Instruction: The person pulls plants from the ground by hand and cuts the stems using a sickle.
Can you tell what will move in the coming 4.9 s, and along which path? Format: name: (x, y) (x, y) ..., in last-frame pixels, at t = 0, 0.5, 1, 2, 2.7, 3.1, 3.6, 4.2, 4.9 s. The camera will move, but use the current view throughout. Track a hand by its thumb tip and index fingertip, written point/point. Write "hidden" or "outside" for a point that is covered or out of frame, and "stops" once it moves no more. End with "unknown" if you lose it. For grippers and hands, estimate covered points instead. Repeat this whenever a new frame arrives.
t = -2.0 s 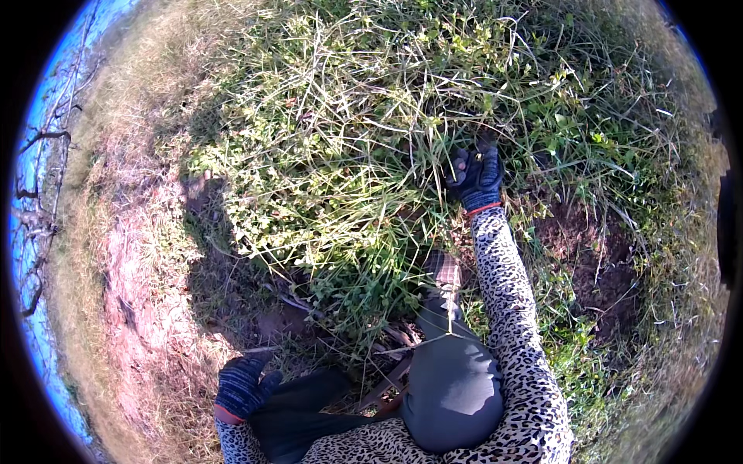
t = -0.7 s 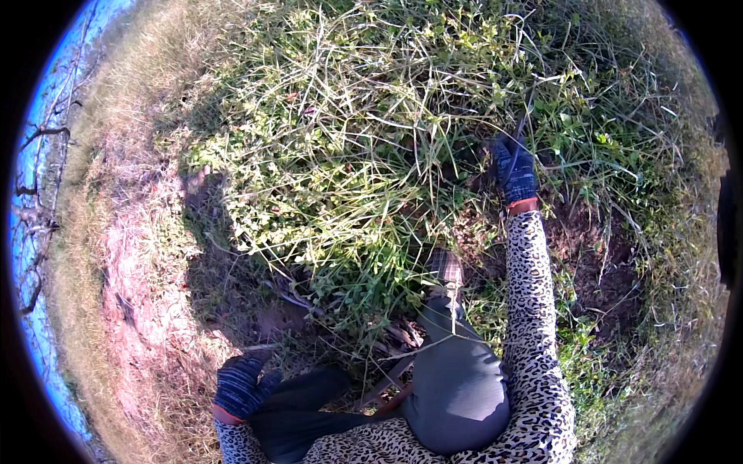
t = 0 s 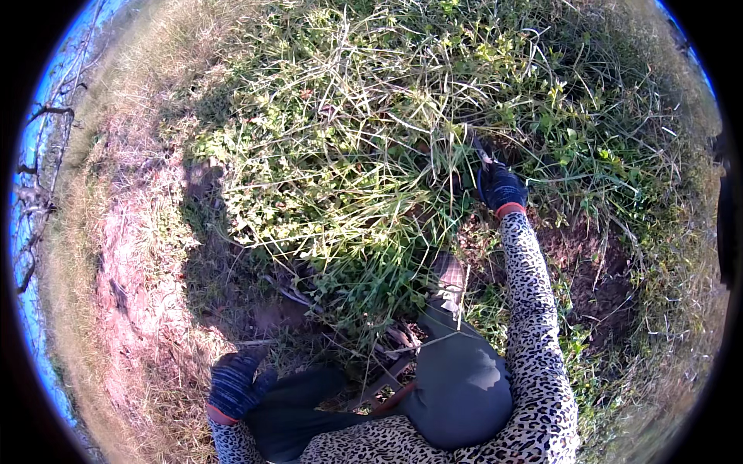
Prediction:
metal scissors with dark handles: (483, 155) (494, 327) (489, 205) (507, 178) (504, 177) (511, 164) (529, 207) (508, 190) (514, 187)
right hand: (481, 172)/(490, 171) (487, 339)/(492, 337) (501, 214)/(474, 221) (519, 184)/(495, 181) (517, 171)/(500, 183) (515, 164)/(505, 174) (536, 212)/(513, 217) (521, 190)/(495, 198) (508, 192)/(500, 208)

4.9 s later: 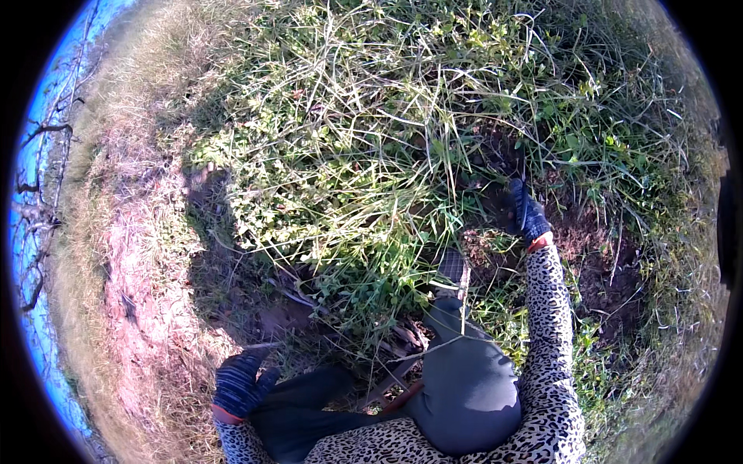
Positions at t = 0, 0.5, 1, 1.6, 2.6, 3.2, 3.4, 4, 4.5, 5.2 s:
metal scissors with dark handles: (515, 176) (539, 180) (546, 181) (507, 167) (534, 178) (526, 177) (518, 171) (508, 176) (550, 252) (449, 173)
right hand: (509, 183)/(502, 199) (528, 193)/(543, 188) (549, 197)/(542, 198) (515, 162)/(509, 184) (532, 179)/(525, 197) (531, 178)/(523, 188) (527, 167)/(516, 183) (519, 178)/(502, 196) (552, 250)/(536, 262) (451, 173)/(433, 185)

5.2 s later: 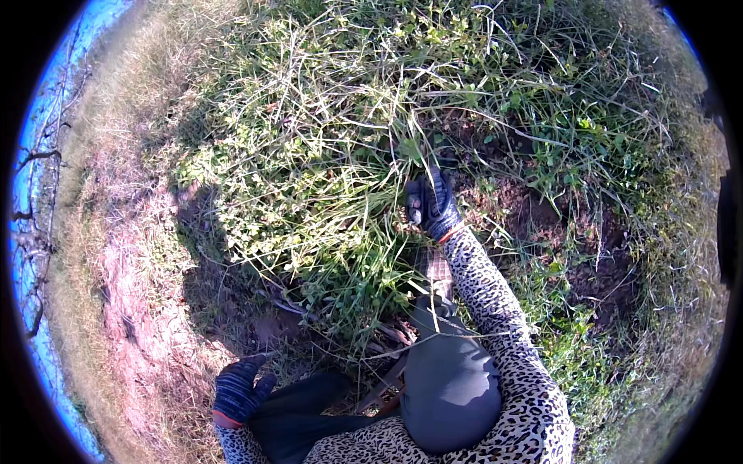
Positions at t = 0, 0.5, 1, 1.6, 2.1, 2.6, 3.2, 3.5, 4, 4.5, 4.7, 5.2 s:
metal scissors with dark handles: (425, 172) (400, 216) (443, 186) (449, 193) (507, 210) (435, 165) (439, 155) (434, 145) (501, 194) (446, 205) (445, 202) (480, 213)
left hand: (273, 381)/(262, 360) (269, 380)/(258, 360) (273, 379)/(261, 358) (273, 379)/(262, 357) (270, 381)/(259, 361) (271, 380)/(259, 360) (267, 382)/(255, 363) (268, 380)/(256, 362) (267, 380)/(257, 361) (269, 380)/(258, 359) (266, 380)/(256, 362) (320, 335)/(317, 312)
right hand: (426, 172)/(410, 185) (412, 222)/(397, 238) (460, 183)/(433, 188) (464, 189)/(437, 205) (522, 217)/(491, 224) (441, 152)/(424, 161) (445, 147)/(434, 158) (444, 138)/(437, 157) (507, 194)/(494, 191) (455, 213)/(436, 225) (455, 198)/(441, 211) (492, 218)/(471, 225)

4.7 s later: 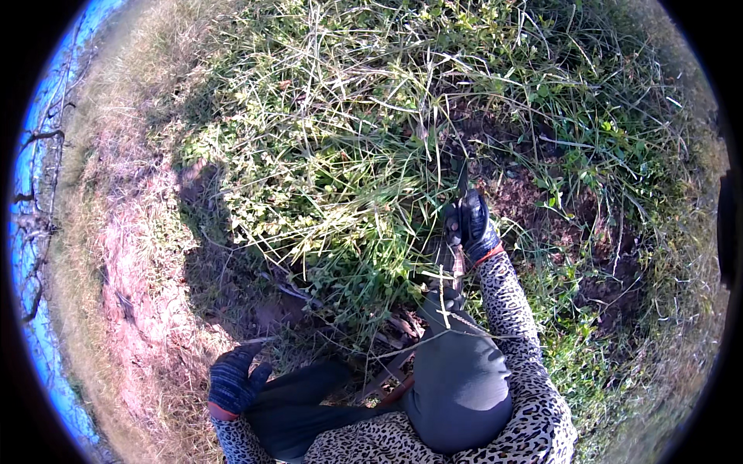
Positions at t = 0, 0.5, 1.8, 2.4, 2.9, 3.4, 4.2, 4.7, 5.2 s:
metal scissors with dark handles: (461, 193) (496, 205) (494, 223) (488, 221) (492, 229) (490, 227) (450, 204) (448, 202) (455, 218)
handful of green grass: hidden hidden hidden (420, 159) (415, 168) (405, 177) hidden hidden hidden
left hand: (268, 369)/(257, 349) (326, 324)/(324, 300) (350, 293)/(349, 286) (400, 226)/(402, 209) (436, 190)/(433, 183) (428, 202)/(420, 192) (292, 373)/(285, 347) stops
right hand: (472, 189)/(455, 201) (508, 212)/(486, 218) (500, 237)/(477, 247) (497, 232)/(474, 243) (497, 241)/(475, 250) (500, 240)/(472, 248) (468, 201)/(445, 206) (455, 204)/(437, 220) (479, 221)/(449, 201)

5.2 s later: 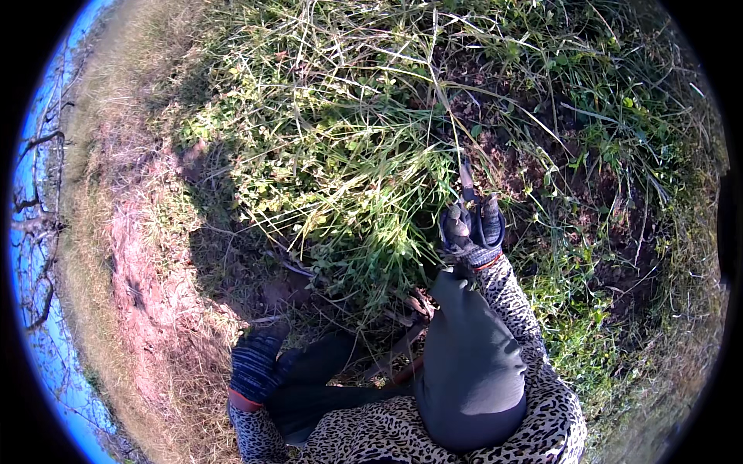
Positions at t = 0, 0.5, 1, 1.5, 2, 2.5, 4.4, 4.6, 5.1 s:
metal scissors with dark handles: (468, 191) (470, 193) (466, 182) (459, 180) (484, 194) (478, 190) (462, 179) (459, 184) (466, 159)
right hand: (494, 195)/(462, 173) (494, 200)/(464, 202) (485, 184)/(459, 175) (474, 187)/(452, 200) (500, 196)/(477, 219) (488, 189)/(475, 217) (477, 173)/(449, 187) (467, 178)/(453, 186) (482, 159)/(448, 169)

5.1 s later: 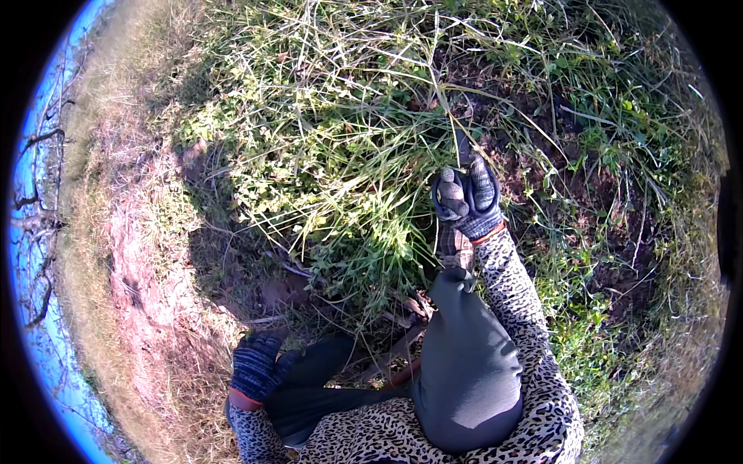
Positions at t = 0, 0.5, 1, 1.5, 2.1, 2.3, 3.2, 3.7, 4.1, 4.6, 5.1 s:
metal scissors with dark handles: (466, 161) (492, 215) (465, 225) (514, 200) (464, 200) (478, 179) (472, 194) (460, 188) (455, 184) (453, 182) (441, 177)
right hand: (482, 161)/(448, 171) (508, 213)/(485, 230) (470, 230)/(464, 253) (505, 204)/(498, 215) (468, 221)/(452, 240) (492, 190)/(458, 215) (477, 200)/(464, 211) (471, 192)/(458, 204) (471, 188)/(455, 191) (470, 183)/(454, 189) (457, 178)/(437, 184)

